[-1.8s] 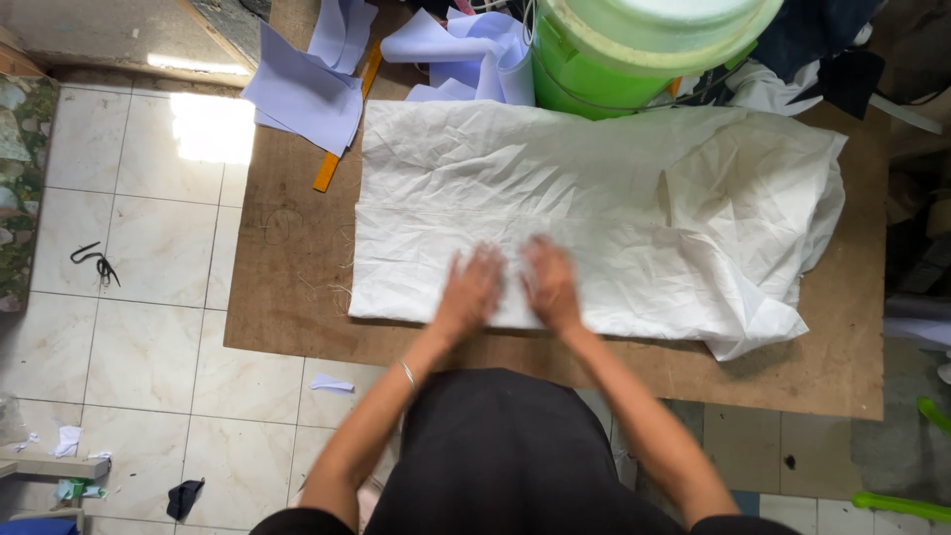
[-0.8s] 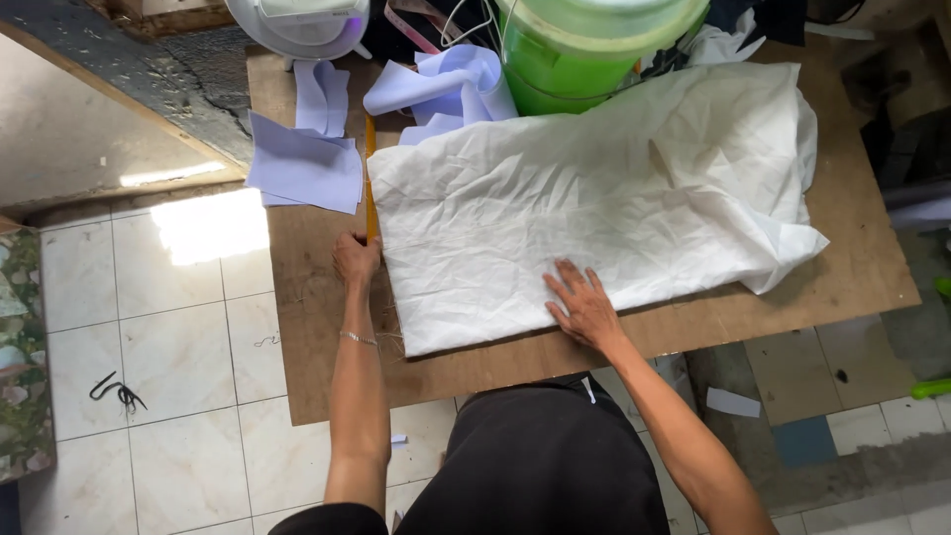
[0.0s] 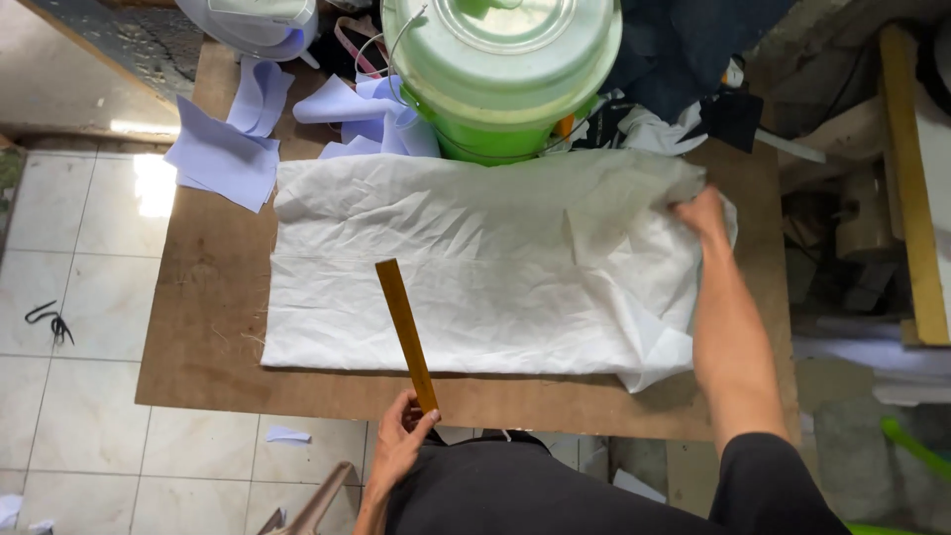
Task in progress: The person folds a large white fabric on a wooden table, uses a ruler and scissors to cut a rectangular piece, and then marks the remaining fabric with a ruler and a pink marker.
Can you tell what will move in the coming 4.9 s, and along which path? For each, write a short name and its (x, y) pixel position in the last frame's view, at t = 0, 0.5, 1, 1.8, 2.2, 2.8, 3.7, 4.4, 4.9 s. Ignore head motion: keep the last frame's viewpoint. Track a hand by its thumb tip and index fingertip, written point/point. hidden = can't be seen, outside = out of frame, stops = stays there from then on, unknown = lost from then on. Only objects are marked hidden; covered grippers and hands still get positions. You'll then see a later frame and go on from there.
orange ruler: (407, 337) (435, 313) (393, 300) (306, 308) (265, 327) (255, 352) (246, 347) (318, 327) (314, 316)
black tailor's scissors: hidden hidden hidden (456, 313) (466, 302) (469, 305) (343, 400) (368, 408) (436, 436)
left hand: (434, 408)/(432, 400) (459, 393)/(452, 384) (407, 367)/(395, 358) (307, 363)/(313, 354) (258, 381)/(265, 376) (255, 408)/(257, 403) (248, 406)/(249, 401) (265, 365)/(273, 363) (321, 347)/(317, 311)
right hand: (665, 206)/(682, 178) (611, 135)/(627, 131) (665, 88)/(669, 91) (413, 297)/(416, 277) (455, 300)/(463, 284) (497, 336)/(488, 314) (328, 438)/(359, 414) (349, 444)/(380, 434) (409, 468)/(437, 464)

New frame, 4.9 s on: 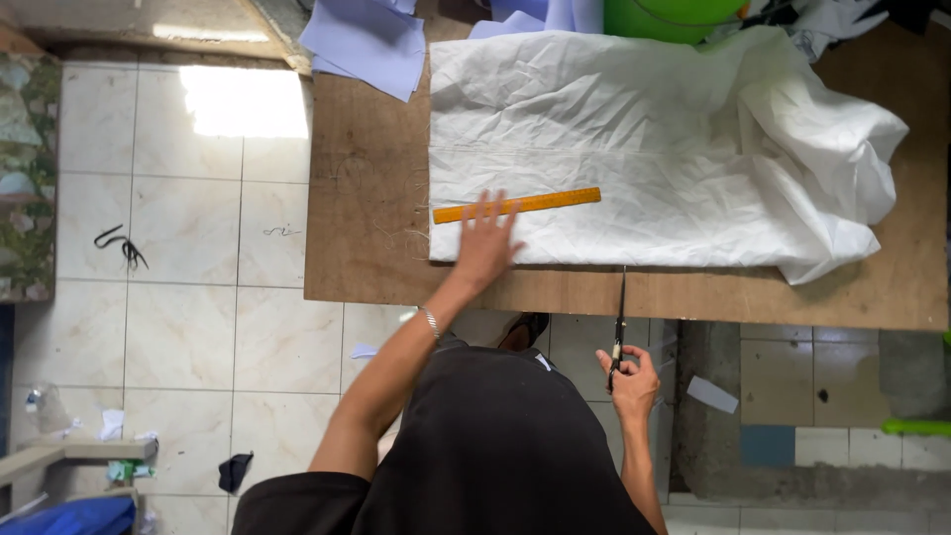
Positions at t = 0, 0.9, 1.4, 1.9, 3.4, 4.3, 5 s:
black tailor's scissors: (620, 327) (614, 328) (610, 300) (614, 284) (615, 245) (625, 205) (663, 147)
left hand: (516, 240)/(512, 202) (579, 243)/(565, 204) (575, 240)/(562, 201) (578, 239)/(564, 200) (591, 239)/(579, 197) (596, 240)/(581, 201) (635, 230)/(609, 207)
right hand: (597, 355)/(620, 353) (607, 339)/(605, 345) (596, 314)/(609, 321) (600, 302)/(610, 311) (599, 261)/(617, 273) (611, 217)/(620, 233) (685, 176)/(677, 147)

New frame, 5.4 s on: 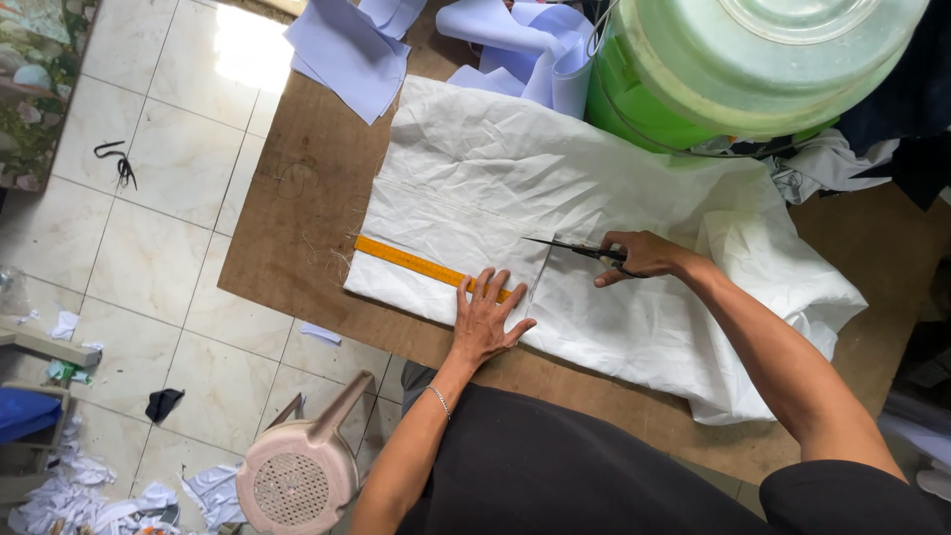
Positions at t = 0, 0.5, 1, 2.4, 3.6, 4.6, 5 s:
orange ruler: (434, 270) (428, 270) (427, 270) (431, 281) (417, 299) (314, 260) (274, 218)
black tailor's scissors: (588, 251) (554, 240) (531, 234) (425, 199) (624, 325) (550, 310) (366, 335)
large white fabric: (602, 250) (602, 250) (602, 250) (602, 250) (671, 307) (646, 307) (610, 298)
folded rectangular white fabric piece: hidden hidden hidden hidden (424, 277) (381, 270) (381, 270)
left hand: (536, 319)/(524, 288) (525, 321)/(517, 288) (521, 322)/(513, 290) (503, 309)/(508, 282) (395, 295)/(412, 298) (292, 270)/(300, 262) (256, 224)/(258, 210)
right hand: (596, 284)/(606, 256) (562, 271)/(575, 248) (540, 270)/(552, 243) (428, 232)/(450, 204) (628, 360)/(648, 348) (528, 347)/(552, 337) (337, 368)/(375, 350)

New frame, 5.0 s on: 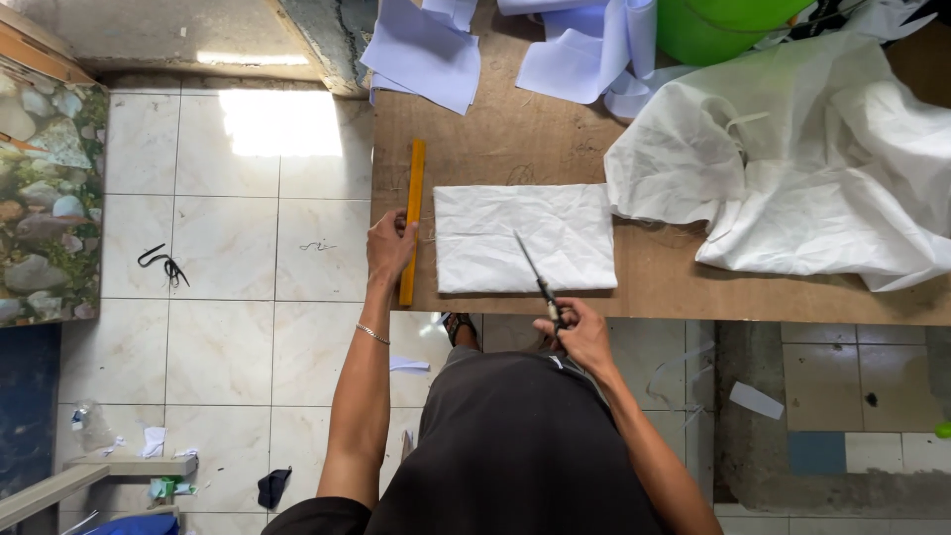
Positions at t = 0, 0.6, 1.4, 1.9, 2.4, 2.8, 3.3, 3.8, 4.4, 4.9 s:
black tailor's scissors: (545, 291) (454, 346) (437, 345) (437, 342) (436, 336) (439, 328) (434, 302) (429, 282) (430, 263) (427, 248)
left hand: (412, 224)/(405, 214) (421, 286)/(421, 278) (429, 297)/(418, 280) (428, 294)/(416, 282) stops
right hand: (535, 327)/(554, 305) (439, 367)/(447, 369) (414, 359)/(430, 360) (417, 358)/(426, 360) (413, 354)/(429, 356) (416, 344)/(430, 346) (415, 314)/(427, 324) (411, 289)/(424, 309) (414, 273)/(427, 293) (410, 251)/(423, 273)

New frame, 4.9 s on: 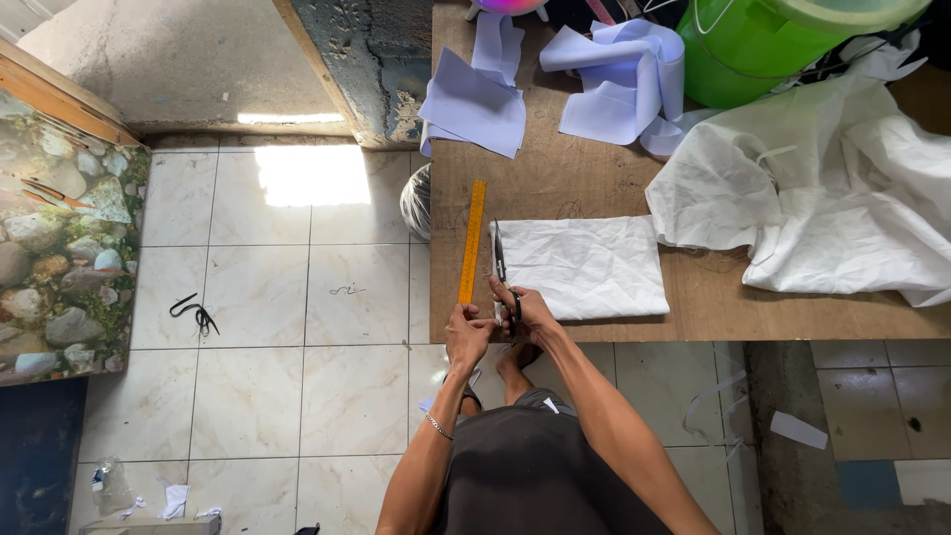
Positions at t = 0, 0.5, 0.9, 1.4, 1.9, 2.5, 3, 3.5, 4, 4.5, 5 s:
orange ruler: (471, 248) (471, 248) (476, 244) (512, 228) (552, 208) (548, 209) (548, 210) (534, 212) stops
black tailor's scissors: (502, 276) (576, 250) (768, 256) (707, 307) (682, 280) (676, 282) (675, 282) (765, 296) (709, 365) (691, 342) (701, 342)
large white fabric: (805, 190) (805, 190) (886, 194) (866, 206) (866, 206) (866, 206) (866, 206) (877, 212) (857, 215) stops
thin white fabric strip: (495, 282) (488, 413) hidden hidden hidden hidden hidden hidden hidden hidden hidden
left hand: (493, 324)/(478, 313) (479, 389)/(485, 378) (475, 291)/(455, 276) (470, 262)/(470, 249) (505, 216)/(509, 207) (488, 210)/(512, 201) (502, 213)/(518, 200) (626, 248)/(615, 222) (642, 249)/(625, 220) stops
right hand: (488, 279)/(496, 301) (567, 249)/(568, 266) (753, 243)/(747, 262) (697, 326)/(710, 317) (676, 308)/(688, 300) (668, 307)/(682, 299) (667, 306)/(683, 300) (747, 282)/(749, 293) (704, 392)/(712, 380) (681, 356)/(683, 358) (690, 362)/(697, 363)

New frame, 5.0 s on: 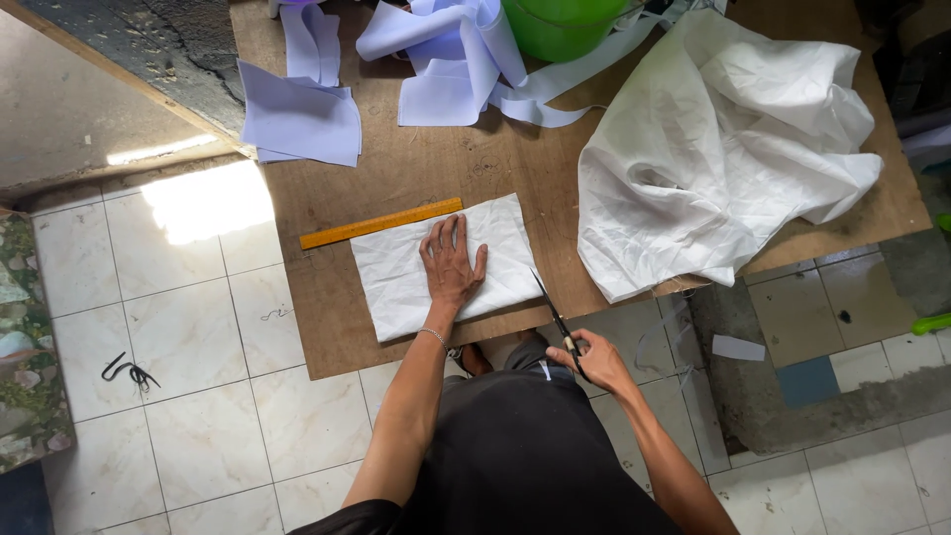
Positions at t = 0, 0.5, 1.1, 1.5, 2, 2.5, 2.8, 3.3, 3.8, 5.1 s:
black tailor's scissors: (562, 327) (563, 306) (549, 274) (543, 262) (542, 249) (530, 232) (525, 230) (512, 231) (502, 231) (563, 231)
left hand: (484, 245)/(463, 217) (485, 244)/(464, 215) (490, 246)/(464, 229) (499, 247)/(464, 233) (503, 252)/(470, 217) (504, 253)/(462, 225) (505, 253)/(461, 226) (504, 252)/(461, 229) (490, 248)/(451, 227) (388, 230)/(380, 222)
right hand: (548, 353)/(564, 347) (555, 332)/(571, 326) (542, 304)/(561, 295) (539, 293)/(557, 283) (549, 282)/(560, 267) (544, 262)/(551, 245) (540, 257)/(546, 241) (520, 266)/(531, 249) (512, 264)/(524, 249) (558, 260)/(580, 244)

